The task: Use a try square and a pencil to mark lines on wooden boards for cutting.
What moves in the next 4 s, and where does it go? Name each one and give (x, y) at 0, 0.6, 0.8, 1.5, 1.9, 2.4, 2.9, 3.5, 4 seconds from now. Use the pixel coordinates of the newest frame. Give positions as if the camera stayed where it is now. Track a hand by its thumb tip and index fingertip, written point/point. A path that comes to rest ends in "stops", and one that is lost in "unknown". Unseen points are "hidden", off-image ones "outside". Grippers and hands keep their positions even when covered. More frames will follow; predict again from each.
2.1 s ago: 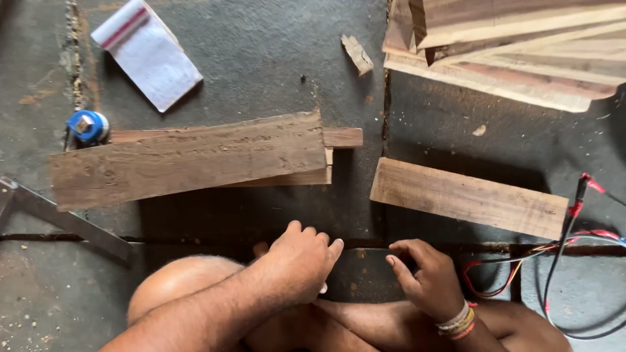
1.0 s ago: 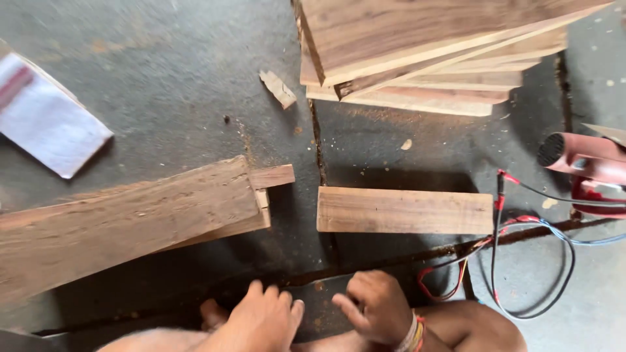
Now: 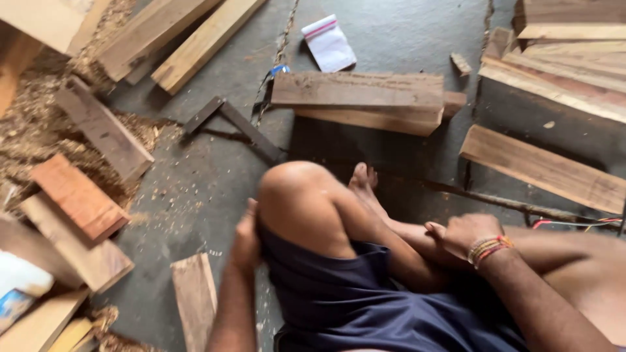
dark brown wooden board: (357, 92) (357, 92) (357, 92) (361, 102) (361, 136) (352, 133) (356, 132) stops
left hand: (250, 199)/(280, 194) (356, 144)/(377, 92) (355, 142)/(380, 80) (351, 119)/(384, 78) (347, 157)/(391, 125) (347, 152)/(384, 116) (353, 150)/(386, 98) (354, 146)/(389, 102) (353, 145)/(389, 102)
right hand: (428, 226)/(455, 240) (401, 229)/(408, 230) (423, 192)/(422, 188) (442, 141)/(458, 125) (442, 170)/(442, 147) (417, 162)/(429, 159) (418, 158)/(429, 154) (417, 147)/(436, 134) (414, 151)/(431, 142)

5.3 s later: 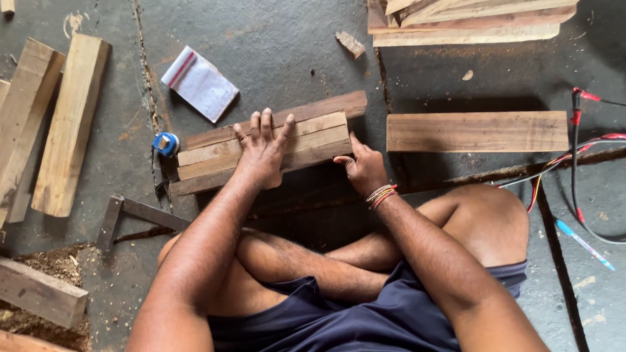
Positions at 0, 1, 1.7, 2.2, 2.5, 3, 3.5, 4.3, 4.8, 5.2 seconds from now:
left hand: (271, 173)/(290, 115) (276, 181)/(286, 114) (282, 178)/(290, 112) (286, 180)/(292, 115) (290, 181)/(292, 115) (294, 177)/(293, 113) (292, 178)/(292, 114) (286, 177)/(293, 112) (302, 176)/(295, 115) (292, 174)/(296, 119)
right hand: (334, 155)/(349, 128) (338, 154)/(344, 138) (345, 139)/(365, 114) (341, 127)/(355, 110) (336, 135)/(352, 114) (342, 126)/(361, 107) (343, 126)/(378, 106) (334, 137)/(353, 117) (341, 127)/(368, 108) (330, 142)/(359, 122)

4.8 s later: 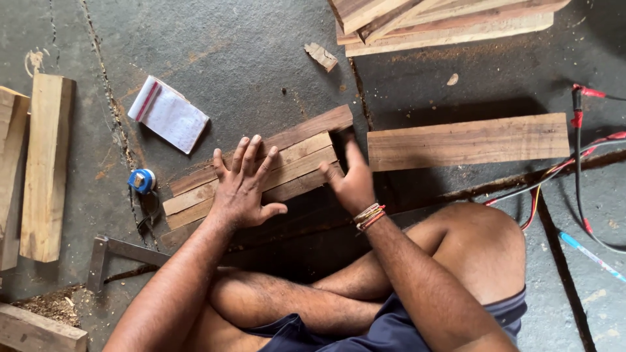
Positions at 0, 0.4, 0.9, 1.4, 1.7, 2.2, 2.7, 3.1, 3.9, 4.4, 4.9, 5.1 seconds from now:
right hand: (320, 161)/(351, 131) (313, 173)/(343, 143) (316, 170)/(352, 141) (313, 165)/(331, 143) (323, 159)/(348, 136) (320, 162)/(341, 141) (350, 150)/(361, 104) (354, 151)/(372, 101) (355, 143)/(357, 130) (359, 139)/(343, 134) (362, 126)/(355, 108) (354, 128)/(352, 107)

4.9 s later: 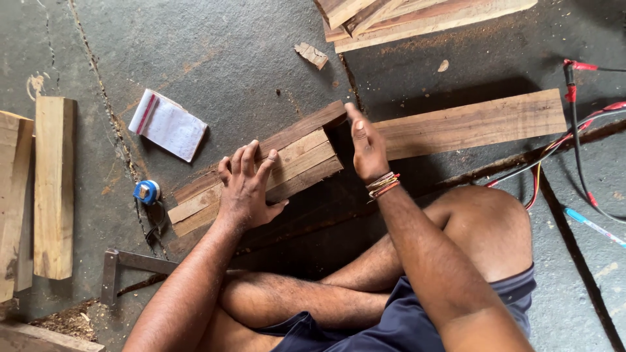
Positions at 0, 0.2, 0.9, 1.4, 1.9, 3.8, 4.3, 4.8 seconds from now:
dark brown wooden board: (256, 205) (255, 206) (256, 205) (247, 211) (246, 213) (270, 199) stops
metal try square: (133, 260) (133, 260) (133, 260) (133, 260) (133, 260) (133, 260) (133, 260) (154, 250)
blue and white pen: (596, 228) (596, 228) (596, 228) hidden hidden hidden (424, 238) (431, 256)
left hand: (281, 206)/(273, 154) (281, 207)/(271, 153) (281, 207)/(272, 153) (277, 212)/(262, 155) (280, 203)/(271, 159) (183, 229)/(171, 240) (170, 217)/(160, 238) (161, 230)/(143, 234)
right hand: (358, 122)/(350, 104) (350, 124)/(347, 103) (346, 122)/(347, 102) (371, 121)/(364, 117) (288, 184)/(293, 163) unknown

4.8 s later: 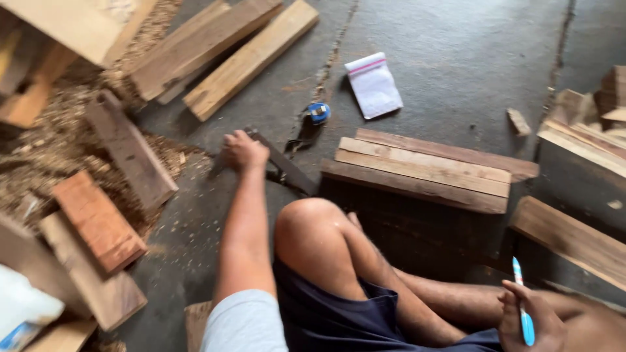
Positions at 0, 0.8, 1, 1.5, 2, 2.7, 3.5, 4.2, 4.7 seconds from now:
metal try square: (269, 153) (233, 160) (220, 95) (413, 172) (395, 164) (403, 153) (397, 146) stops
blue and white pen: (522, 301) (539, 291) (542, 268) (463, 209) (462, 195) (476, 191) (471, 188) stops
left hand: (259, 144)/(241, 136) (191, 169)/(177, 156) (225, 133)/(212, 131) (434, 199)/(425, 198) (433, 192)/(423, 190) (434, 193)/(438, 206) (446, 199)/(453, 154) (445, 196)/(450, 151) (443, 206)/(449, 151)
right hand: (508, 288)/(508, 283) (528, 282)/(521, 274) (533, 259)/(524, 252) (455, 226)/(450, 202) (447, 217)/(444, 193) (454, 209)/(457, 191) (443, 206)/(456, 189) stops

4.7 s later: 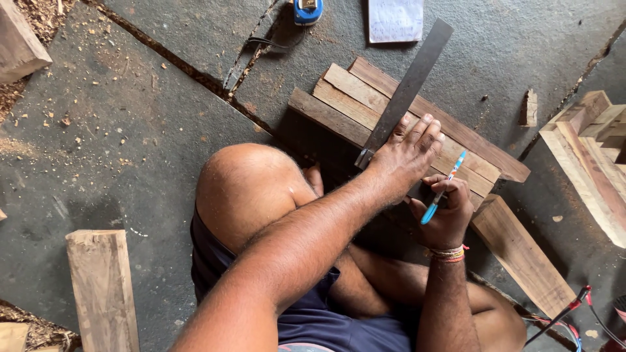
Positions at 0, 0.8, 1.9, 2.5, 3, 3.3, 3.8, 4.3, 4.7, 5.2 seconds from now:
metal try square: (398, 106) (401, 106) (408, 85) (398, 105) (396, 107) (393, 105) (396, 104) (394, 110) (400, 97) (395, 102)
blue and white pen: (443, 187) (478, 172) (395, 98) (470, 148) (447, 187) (445, 187) (469, 163) (419, 48) (400, 82) (462, 149)
left hand: (399, 191)/(439, 136) (399, 172)/(443, 138) (410, 164)/(434, 143) (392, 175)/(441, 133) (394, 181)/(438, 133) (394, 181)/(439, 134) (394, 171)/(443, 135) (406, 159)/(442, 132) (407, 170)/(428, 147) (393, 163)/(441, 140)
right hand: (405, 197)/(434, 187) (479, 167)/(471, 151) (368, 114)/(374, 117) (451, 147)/(455, 142) (408, 197)/(431, 183) (404, 197)/(430, 184) (464, 159)/(462, 138) (400, 53)/(420, 73) (374, 99)/(379, 102) (452, 137)/(452, 130)

